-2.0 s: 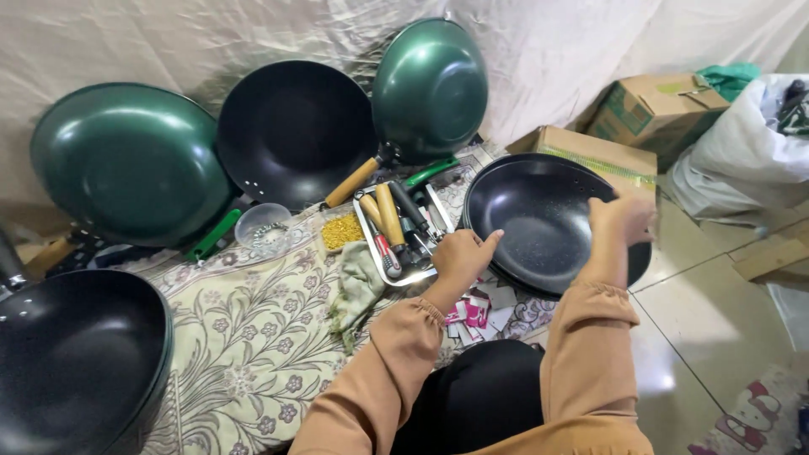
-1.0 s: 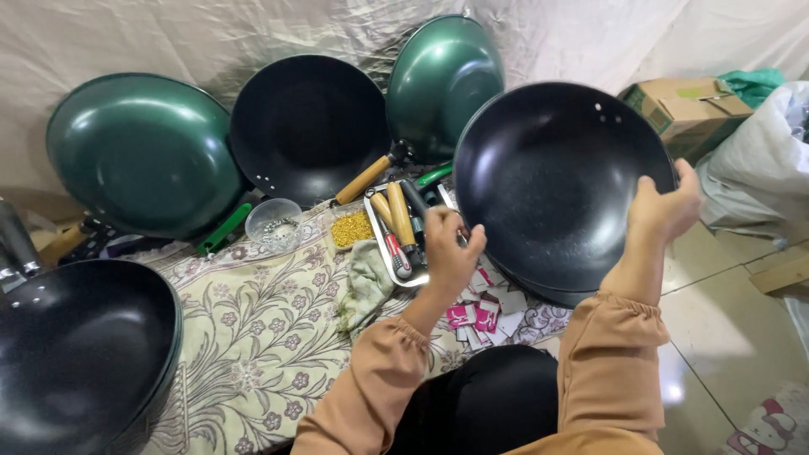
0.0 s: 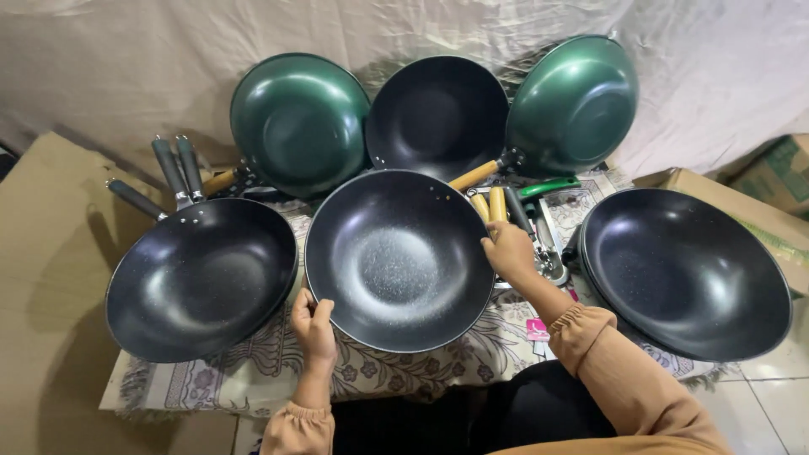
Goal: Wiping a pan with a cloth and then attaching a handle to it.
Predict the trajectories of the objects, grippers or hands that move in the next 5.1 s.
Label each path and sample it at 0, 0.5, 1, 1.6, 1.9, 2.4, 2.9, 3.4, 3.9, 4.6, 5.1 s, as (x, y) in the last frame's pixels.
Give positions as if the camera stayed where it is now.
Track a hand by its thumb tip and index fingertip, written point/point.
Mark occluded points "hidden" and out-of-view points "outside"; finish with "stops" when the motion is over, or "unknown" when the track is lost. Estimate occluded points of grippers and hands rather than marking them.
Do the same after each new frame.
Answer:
green wok with black interior, no handle: (399, 260) (387, 284) (384, 289) (386, 288) (388, 288) (383, 291) (382, 292) (380, 291) stops
left hand: (334, 302)/(322, 314) (320, 332)/(314, 343) (313, 330)/(308, 346) (343, 296)/(316, 269) (350, 280)/(319, 248) (359, 272)/(338, 236) (369, 262)/(354, 222) (370, 260)/(357, 223) (430, 239)/(422, 213) (515, 276)/(507, 237) (515, 283)/(510, 243)
right hand: (484, 242)/(488, 229) (470, 258)/(471, 249) (465, 261)/(466, 254) (463, 253)/(458, 234) (464, 252)/(458, 228) (462, 254)/(463, 252) (462, 258)/(464, 257) (461, 263)/(464, 262) (503, 216)/(504, 216) (536, 231)/(532, 227) (540, 236)/(536, 234)

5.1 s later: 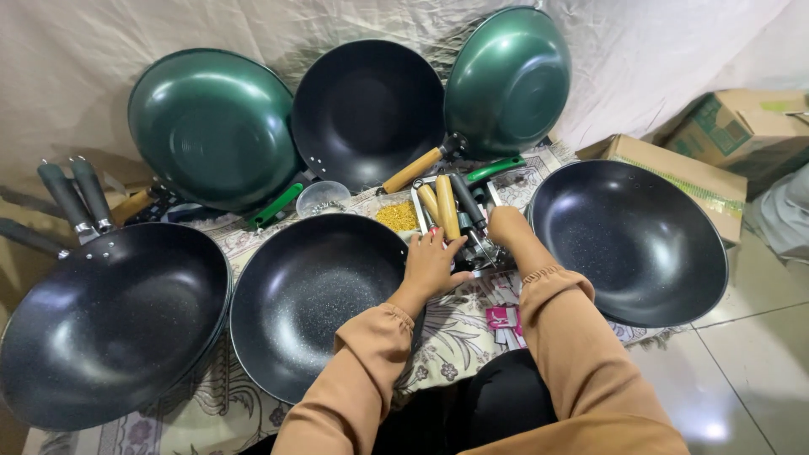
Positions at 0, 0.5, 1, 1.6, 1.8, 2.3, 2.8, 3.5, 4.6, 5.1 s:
green wok with black interior, no handle: (322, 306) (322, 306) (322, 306) (322, 306) (322, 306) (322, 306) (322, 306) (336, 317) (324, 320) (313, 332)
metal handle bracket: hidden hidden hidden (390, 227) (381, 231) (380, 234) (407, 237) (409, 241) (372, 239) (347, 270)
left hand: (473, 277)/(464, 236) (470, 274)/(465, 239) (460, 263)/(457, 240) (392, 254)/(380, 235) (379, 256)/(366, 234) (375, 257)/(367, 238) (425, 283)/(404, 267) (423, 335)/(421, 306) (342, 306)/(331, 302) (284, 284)/(293, 303)
right hand: (493, 223)/(490, 222) (500, 246)/(501, 245) (485, 212)/(492, 203) (410, 233)/(403, 209) (398, 238)/(391, 207) (384, 243)/(381, 229) (415, 234)/(414, 234) (415, 240)/(411, 239) (371, 230)/(366, 239) (343, 261)/(341, 267)

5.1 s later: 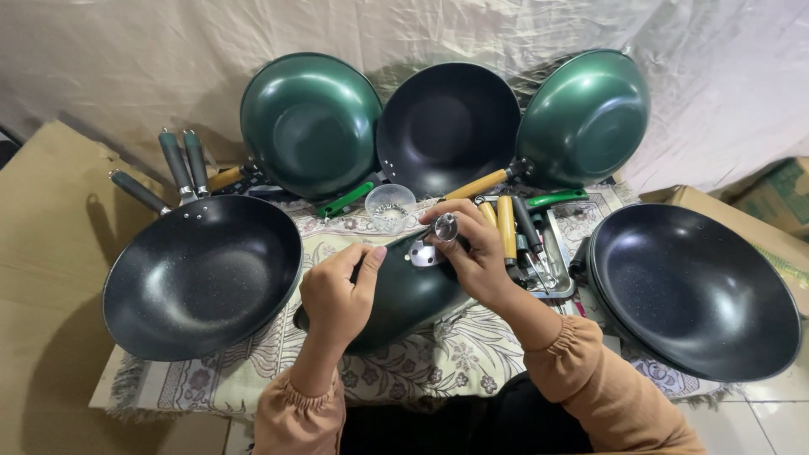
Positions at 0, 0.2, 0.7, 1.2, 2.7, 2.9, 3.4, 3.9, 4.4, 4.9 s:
metal handle bracket: (432, 244) (425, 248) (416, 250) (413, 255) (409, 266) (409, 266) (406, 268) (402, 276) (398, 280) (365, 271)
left hand: (380, 244)/(379, 265) (384, 243)/(378, 267) (388, 247)/(373, 276) (402, 267)/(371, 279) (397, 281)/(368, 294) (397, 282)/(368, 296) (395, 283)/(365, 297) (393, 292)/(367, 291) (397, 296)/(377, 300) (369, 286)/(351, 296)
right hand: (431, 235)/(427, 241) (423, 239)/(422, 245) (413, 244)/(421, 235) (403, 252)/(414, 240) (421, 288)/(415, 250) (421, 288)/(416, 253) (418, 290)/(415, 259) (419, 294)/(415, 264) (416, 303)/(412, 269) (483, 200)/(484, 194)

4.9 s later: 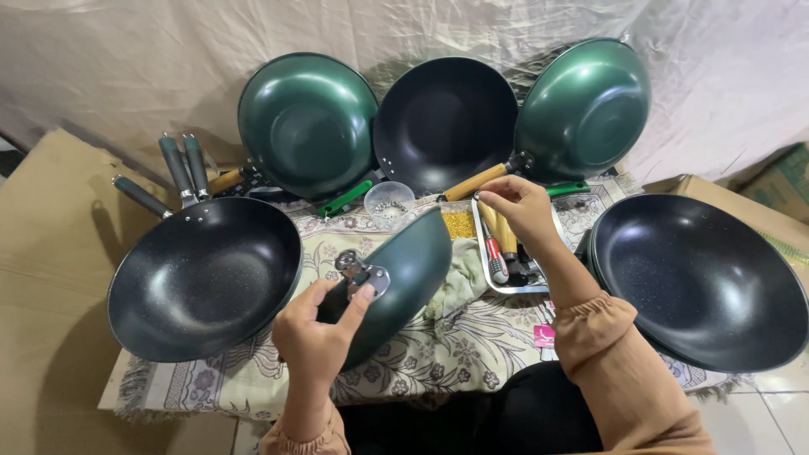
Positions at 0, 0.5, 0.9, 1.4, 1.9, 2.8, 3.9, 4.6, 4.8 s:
green wok with black interior, no handle: (387, 288) (369, 279) (354, 276) (355, 277) (357, 278) (358, 274) (357, 280) (387, 293) (397, 306)
metal handle bracket: (363, 274) (321, 268) (301, 264) (296, 267) (302, 269) (304, 271) (309, 279) (361, 286) (373, 297)
clear plastic cup of screws: (389, 205) (389, 205) (389, 205) (406, 187) (411, 195) hidden hidden (405, 217) (405, 217)
left hand: (367, 289)/(350, 299) (332, 283)/(314, 288) (312, 283)/(301, 289) (310, 287)/(297, 288) (315, 288)/(304, 290) (317, 289)/(302, 291) (321, 296)/(307, 294) (365, 304)/(345, 310) (377, 313)/(357, 319)
right hand: (482, 198)/(483, 191) (464, 231)/(462, 229) (427, 223)/(415, 207) (412, 225)/(416, 228) (425, 214)/(416, 214) (402, 219)/(412, 224) (396, 212)/(397, 215) (369, 188)/(366, 179) (361, 251)/(355, 245)

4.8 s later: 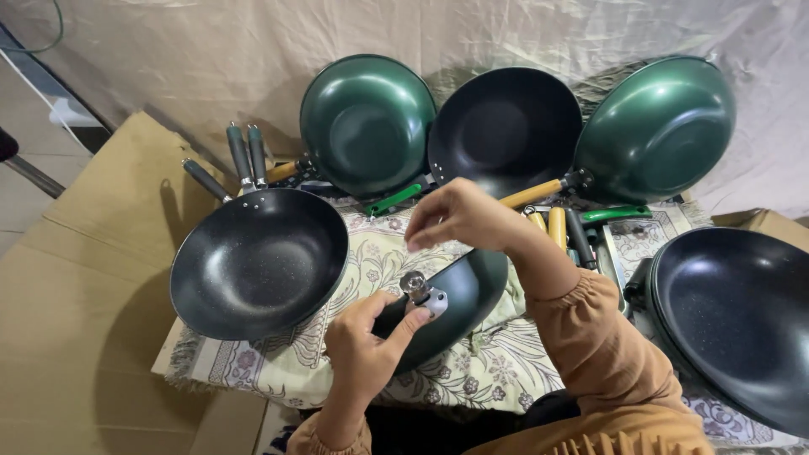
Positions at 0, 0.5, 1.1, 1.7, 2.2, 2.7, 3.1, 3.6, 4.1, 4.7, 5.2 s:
green wok with black interior, no handle: (446, 307) (458, 320) (447, 325) (431, 326) (414, 320) (385, 267) (380, 257) (381, 254) (386, 264) (392, 306) (393, 305)
metal handle bracket: (423, 294) (448, 308) (459, 319) (473, 350) (429, 339) (360, 261) (349, 254) (357, 254) (366, 261) (411, 294) (408, 290)
left hand: (426, 311)/(404, 315) (449, 323)/(424, 328) (454, 327)/(427, 331) (458, 355)/(437, 353) (423, 353)/(403, 355) (364, 278)/(343, 288) (353, 269)/(339, 280) (360, 269)/(347, 281) (369, 276)/(354, 291) (412, 309)/(383, 314) (407, 303)/(382, 310)
right hand: (415, 248)/(410, 241) (456, 295)/(443, 302) (454, 316)/(449, 320) (454, 297)/(445, 298) (456, 235)/(449, 238) (432, 223)/(433, 222) (404, 221)/(402, 209) (403, 207)/(404, 203) (411, 199)/(410, 206) (410, 268)/(407, 265) (410, 283)/(404, 292)

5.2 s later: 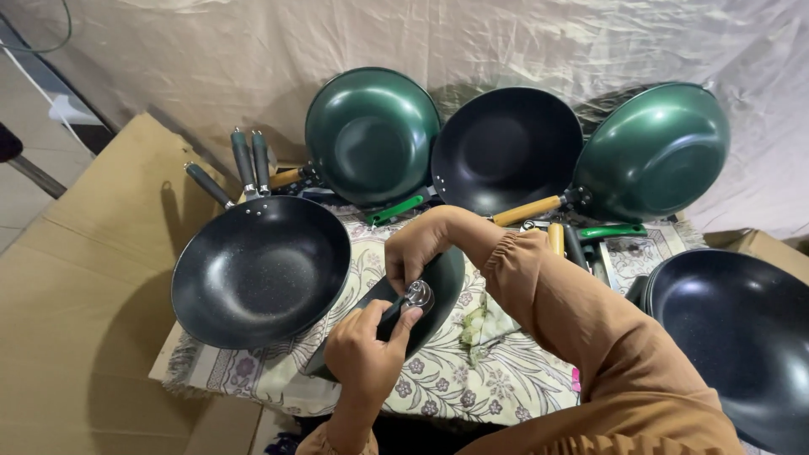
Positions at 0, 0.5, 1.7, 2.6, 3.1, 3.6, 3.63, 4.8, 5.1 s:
green wok with black interior, no handle: (402, 312) (401, 313) (410, 310) (411, 311) (399, 296) stops
metal handle bracket: (417, 297) (420, 298) (445, 290) (429, 272) (398, 271) (398, 273) (398, 273) (406, 281) (405, 280)
clear plastic cup of screws: hidden hidden hidden hidden (447, 237) (466, 271) (466, 271) (466, 286) (466, 289)
left hand: (417, 310)/(390, 317) (421, 310)/(390, 322) (439, 311)/(413, 309) (432, 295)/(420, 315) (408, 284)/(399, 315) (405, 293)/(403, 312) (406, 293)/(404, 312) (415, 299)/(415, 308) (412, 298)/(413, 314)
right hand: (417, 291)/(410, 300) (418, 295)/(411, 306) (463, 294)/(439, 288) (441, 273)/(428, 250) (460, 252)/(449, 246) (452, 270)/(460, 269) (452, 271)/(460, 269) (478, 275)/(475, 275) (475, 288)/(473, 282)

